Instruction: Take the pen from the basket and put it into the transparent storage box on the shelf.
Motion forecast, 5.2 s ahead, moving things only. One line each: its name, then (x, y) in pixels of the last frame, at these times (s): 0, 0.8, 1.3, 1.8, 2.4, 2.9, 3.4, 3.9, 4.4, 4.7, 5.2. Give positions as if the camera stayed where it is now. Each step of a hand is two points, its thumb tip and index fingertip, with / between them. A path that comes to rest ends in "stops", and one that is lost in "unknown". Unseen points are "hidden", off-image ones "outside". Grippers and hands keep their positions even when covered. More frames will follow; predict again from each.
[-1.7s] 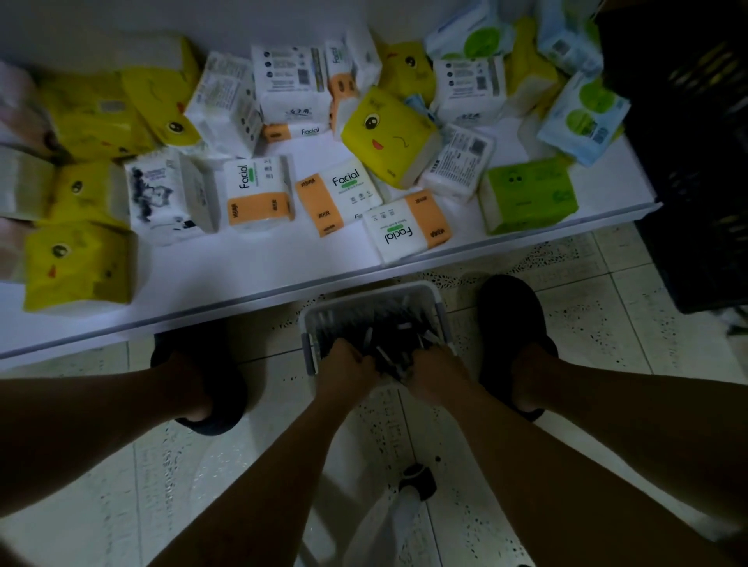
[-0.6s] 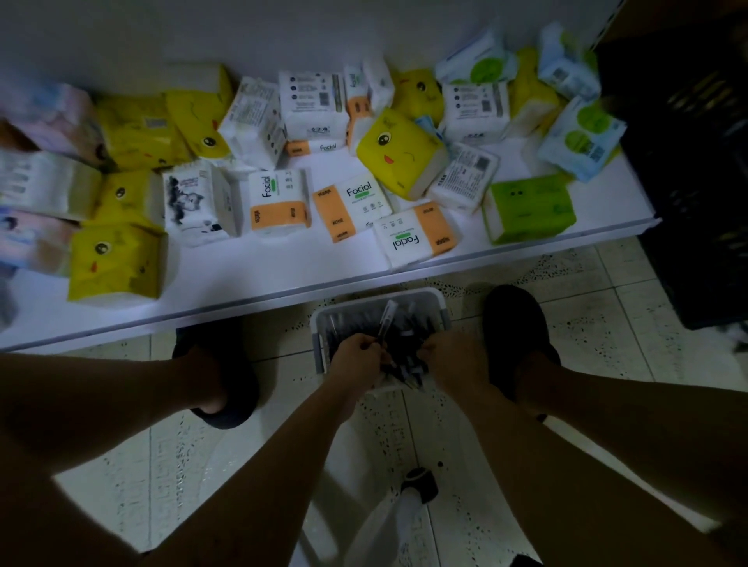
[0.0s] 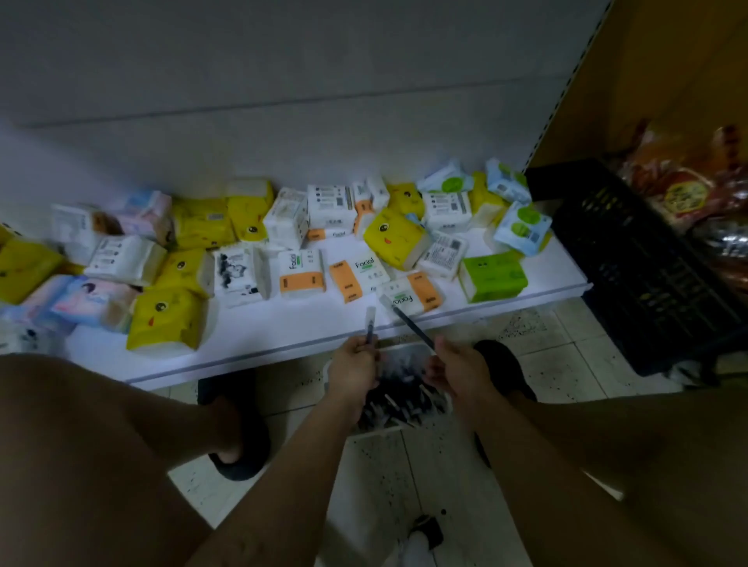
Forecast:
black pen with clear cap: (369, 337) (323, 151) outside hidden outside outside outside outside stops
black pen with clear cap: (413, 326) (369, 126) outside hidden hidden outside outside outside stops
left hand: (366, 348)/(380, 341) (312, 136)/(322, 116) unknown
right hand: (437, 338)/(428, 355) (386, 151)/(350, 173) outside unknown

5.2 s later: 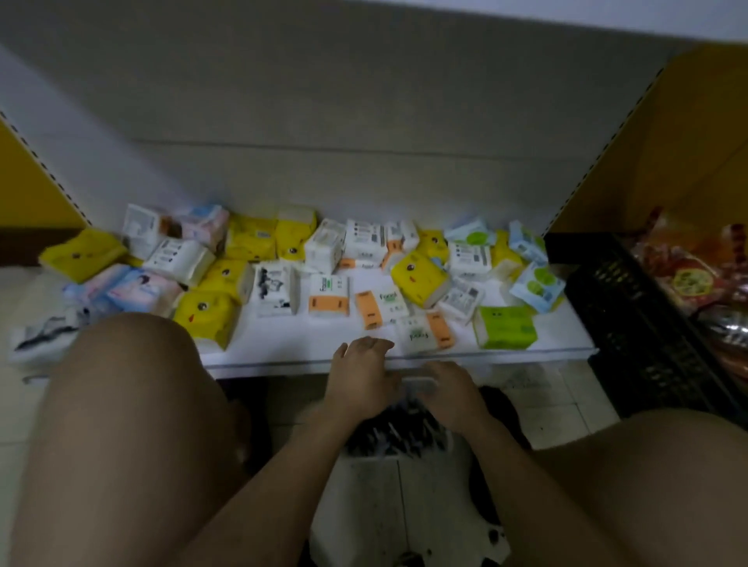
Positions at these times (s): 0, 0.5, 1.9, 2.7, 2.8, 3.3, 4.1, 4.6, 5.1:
black pen with clear cap: hidden hidden (383, 395) (451, 182) (459, 109) outside outside outside outside
black pen with clear cap: hidden hidden (438, 406) (492, 196) (512, 154) outside outside outside outside
left hand: (403, 376)/(394, 339) (392, 410)/(387, 398) (377, 394)/(384, 407) (427, 196)/(461, 206) (443, 119)/(479, 129) outside outside outside outside
right hand: (416, 391)/(420, 369) (432, 424)/(428, 432) (436, 419)/(434, 420) (508, 212)/(488, 195) (541, 154)/(534, 118) outside outside outside outside

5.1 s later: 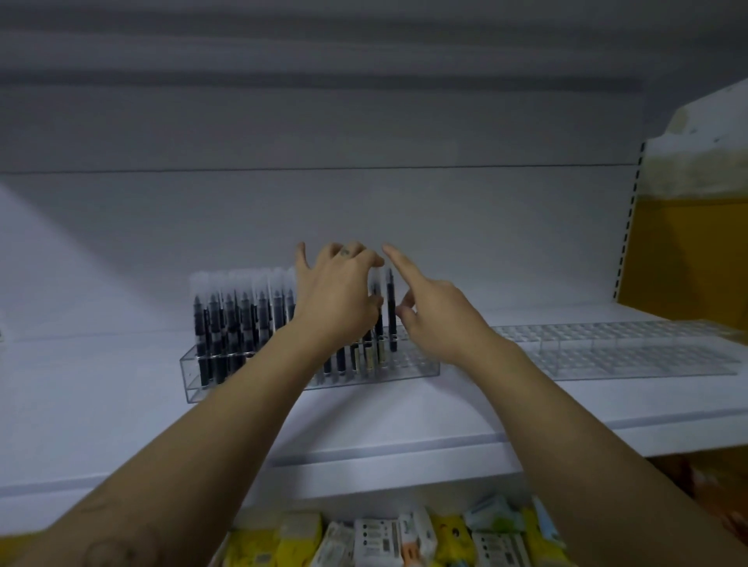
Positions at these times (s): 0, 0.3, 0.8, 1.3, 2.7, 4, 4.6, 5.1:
black pen with clear cap: hidden hidden hidden hidden hidden outside outside (365, 496)
black pen with clear cap: hidden hidden hidden hidden hidden outside outside (430, 538)
left hand: (382, 289)/(382, 252) (376, 298)/(376, 237) (389, 453)/(383, 397) outside outside outside outside (360, 494)/(390, 483)
right hand: (399, 302)/(384, 239) (394, 322)/(394, 245) (425, 449)/(430, 383) outside outside outside outside (437, 519)/(400, 508)

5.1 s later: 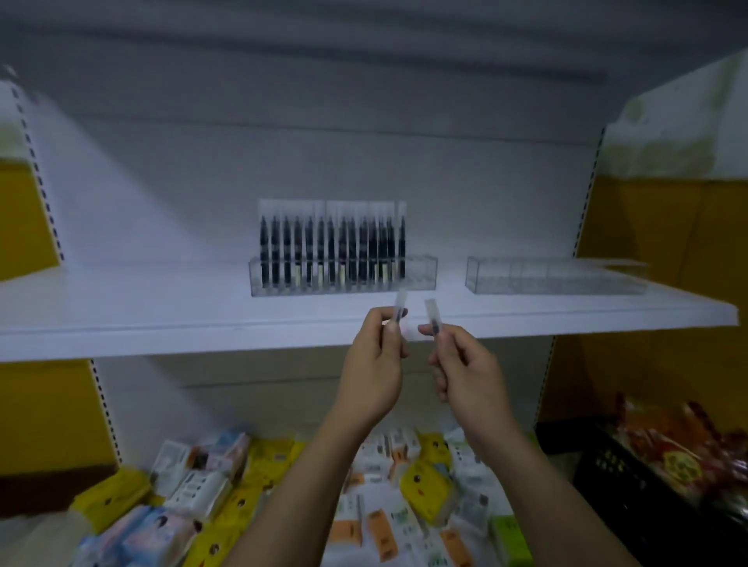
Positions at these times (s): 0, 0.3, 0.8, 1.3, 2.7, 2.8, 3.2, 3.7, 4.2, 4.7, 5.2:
black pen with clear cap: (397, 318) (416, 259) (408, 202) (402, 218) (400, 245) (400, 245) hidden hidden hidden hidden hidden
black pen with clear cap: (437, 330) (451, 285) (439, 206) (415, 220) (407, 245) (407, 245) hidden hidden hidden hidden hidden
left hand: (394, 317)/(411, 315) (417, 252)/(426, 258) (417, 177)/(424, 142) (413, 185)/(409, 161) (405, 327)/(399, 299) (410, 362)/(403, 338) (416, 529)/(404, 486) outside outside outside outside
right hand: (439, 332)/(417, 327) (447, 255)/(437, 260) (438, 187)/(452, 154) (413, 201)/(423, 173) (427, 336)/(436, 293) (438, 373)/(447, 331) (430, 543)/(438, 495) outside outside outside outside

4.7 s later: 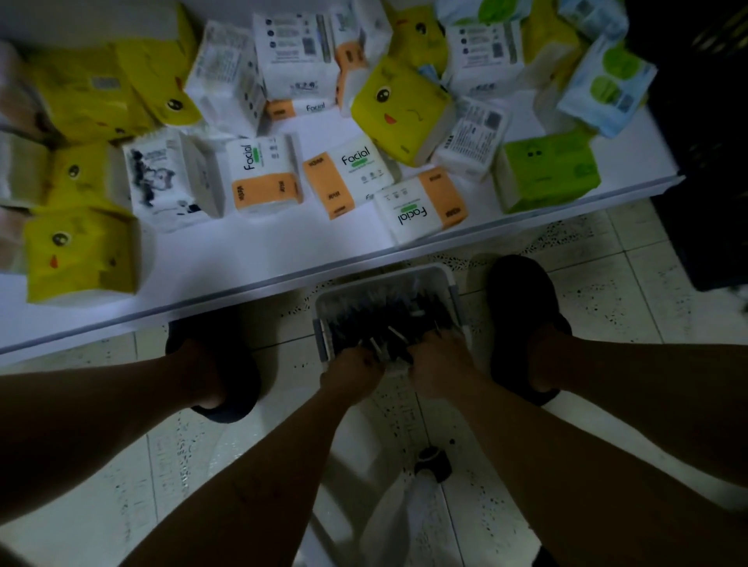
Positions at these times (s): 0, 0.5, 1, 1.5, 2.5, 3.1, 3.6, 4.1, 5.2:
black pen with clear cap: hidden (362, 336) (339, 320) (337, 276) hidden hidden hidden hidden hidden
black pen with clear cap: hidden hidden (441, 312) (414, 293) hidden hidden hidden hidden hidden
left hand: (381, 362)/(378, 367) (362, 362)/(351, 352) (334, 342)/(351, 337) (334, 289)/(345, 287) unknown
right hand: (409, 372)/(410, 350) (414, 369)/(413, 354) (438, 340)/(439, 326) (434, 326)/(416, 348) unknown

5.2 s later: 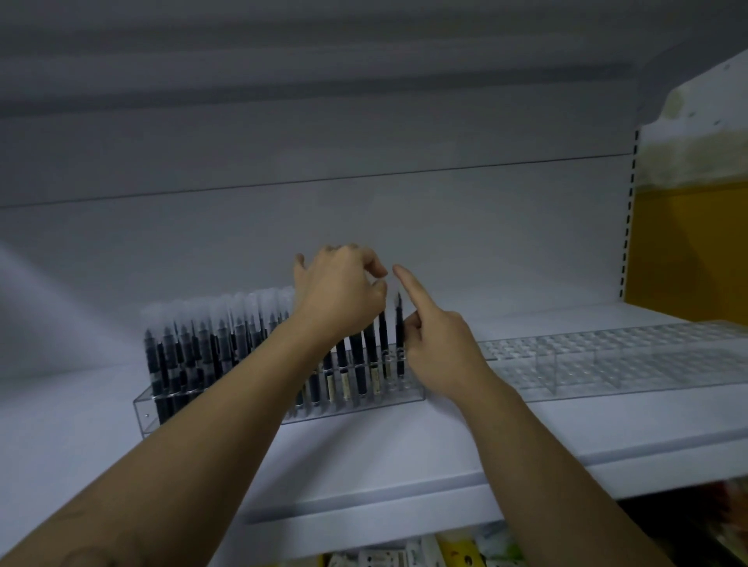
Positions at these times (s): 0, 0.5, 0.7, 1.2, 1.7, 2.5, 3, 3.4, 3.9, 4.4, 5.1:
left hand: (381, 270)/(381, 264) (382, 338)/(389, 288) (377, 439)/(385, 378) outside outside outside outside outside outside outside outside/(442, 546)
right hand: (408, 331)/(396, 258) (399, 362)/(396, 304) (407, 443)/(401, 374) outside outside outside outside unknown

